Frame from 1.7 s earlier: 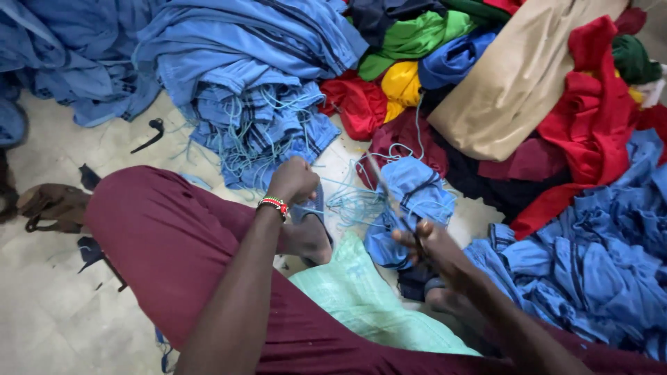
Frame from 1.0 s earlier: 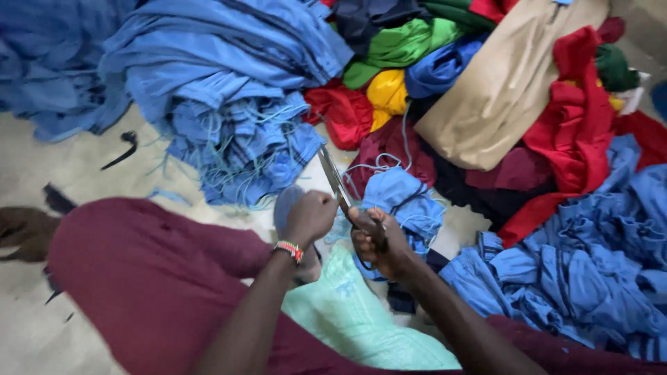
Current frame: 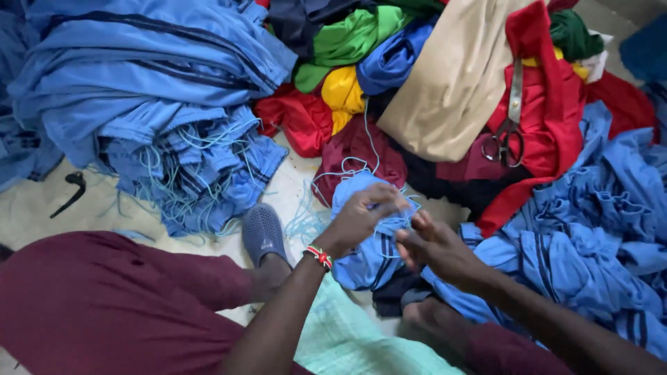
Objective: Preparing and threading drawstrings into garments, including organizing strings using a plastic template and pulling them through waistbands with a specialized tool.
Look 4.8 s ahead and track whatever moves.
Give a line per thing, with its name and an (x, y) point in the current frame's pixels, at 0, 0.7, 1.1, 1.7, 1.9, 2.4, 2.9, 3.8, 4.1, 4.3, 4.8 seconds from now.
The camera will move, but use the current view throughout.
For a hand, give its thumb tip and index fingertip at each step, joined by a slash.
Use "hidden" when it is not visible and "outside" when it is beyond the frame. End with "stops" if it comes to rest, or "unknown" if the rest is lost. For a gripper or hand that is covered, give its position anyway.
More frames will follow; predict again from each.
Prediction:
blue track pants with navy stripes: (367, 234) hidden hidden (55, 47) stops
long metal threading needle: hidden hidden hidden (392, 317) (426, 293) (342, 291) (363, 292) (366, 329) (369, 320) (367, 306) (368, 298)
light blue drawstring cord: (349, 175) (364, 208) (354, 199) (341, 210) (344, 210) (354, 209) (350, 201) (350, 211) stops
right hand: (404, 241)/(399, 234) (423, 363)/(426, 344) (409, 358)/(418, 332) (431, 272)/(426, 282) (444, 264)/(442, 266) (408, 275)/(417, 262) (405, 290)/(402, 274) (389, 300)/(386, 295) (384, 300)/(382, 298) (383, 303)/(382, 296) (384, 297)/(387, 279)

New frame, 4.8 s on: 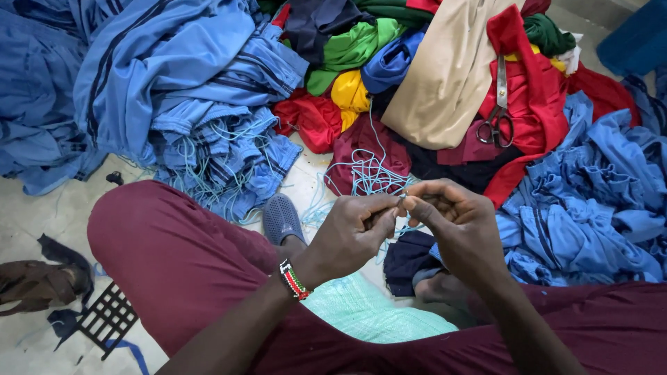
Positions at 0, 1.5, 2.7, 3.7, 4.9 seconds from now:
blue track pants with navy stripes: hidden hidden (598, 226) (351, 148) (391, 204)
long metal threading needle: (394, 204) (515, 173) hidden (542, 85) hidden
light blue drawstring cord: (373, 175) (403, 183) (385, 183) (434, 184) hidden
left hand: (394, 208)/(414, 200) (403, 208)/(413, 203) (429, 225)/(433, 201) (379, 101)/(385, 90) (361, 157)/(374, 168)
right hand: (406, 205)/(407, 194) (507, 187)/(511, 168) (577, 240)/(616, 234) (500, 165)/(496, 141) (427, 194)/(450, 171)

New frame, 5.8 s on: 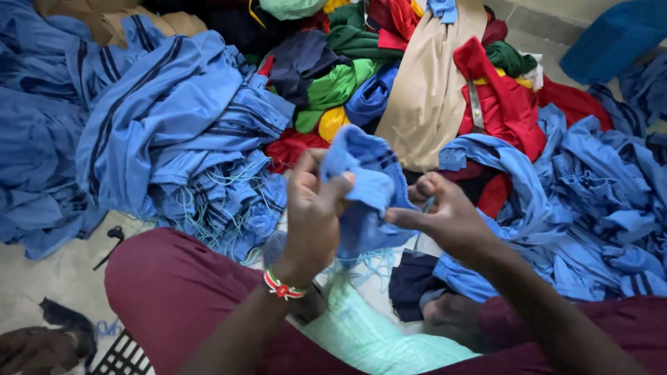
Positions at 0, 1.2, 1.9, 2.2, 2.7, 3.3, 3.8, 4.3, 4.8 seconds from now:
blue track pants with navy stripes: (367, 198) (394, 254) (384, 275) (352, 266) (356, 282) (365, 289) (380, 275) (380, 273) (386, 266)
long metal threading needle: hidden (495, 119) (456, 143) (407, 224) (380, 242) hidden hidden hidden hidden
light blue drawstring cord: (375, 260) (358, 199) (343, 204) (342, 202) (341, 199) (335, 200) stops
left hand: (353, 172)/(344, 164) (375, 262)/(411, 211) (371, 262)/(404, 236) (354, 258)/(381, 214) (351, 258)/(383, 223) (376, 244)/(394, 222) (379, 238)/(385, 234) stops
right hand: (389, 219)/(425, 198) (466, 197)/(482, 172) (443, 211)/(448, 188) (428, 212)/(449, 239) (394, 228)/(419, 255) (385, 247)/(368, 206) (373, 242)/(375, 221) (365, 235)/(380, 212) (393, 204)/(401, 222)

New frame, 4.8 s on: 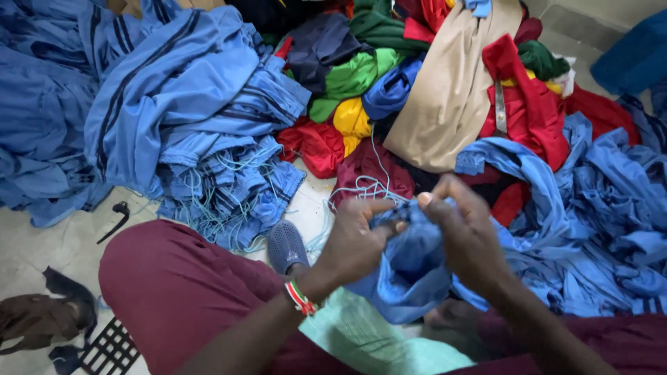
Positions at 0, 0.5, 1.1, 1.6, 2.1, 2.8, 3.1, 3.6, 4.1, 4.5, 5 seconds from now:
blue track pants with navy stripes: (409, 260) (399, 215) (409, 242) (397, 246) (408, 240) (410, 199) (395, 219) (402, 241) (394, 241) (389, 248) (401, 238)
left hand: (406, 230)/(407, 222) (368, 182)/(375, 172) (384, 218)/(410, 188) (394, 216)/(404, 212) (397, 217)/(404, 223) (348, 166)/(360, 184) (384, 205)/(391, 201) (388, 217)/(388, 213) (357, 222)/(392, 191) (393, 209)/(400, 208) (390, 221)/(398, 215)
right hand: (422, 196)/(427, 215) (470, 183)/(480, 178) (415, 206)/(416, 193) (391, 219)/(392, 196) (427, 198)/(434, 210) (527, 155)/(530, 177) (411, 209)/(417, 202) (431, 197)/(421, 197) (420, 192)/(418, 194) (378, 224)/(383, 182) (420, 203)/(425, 203)

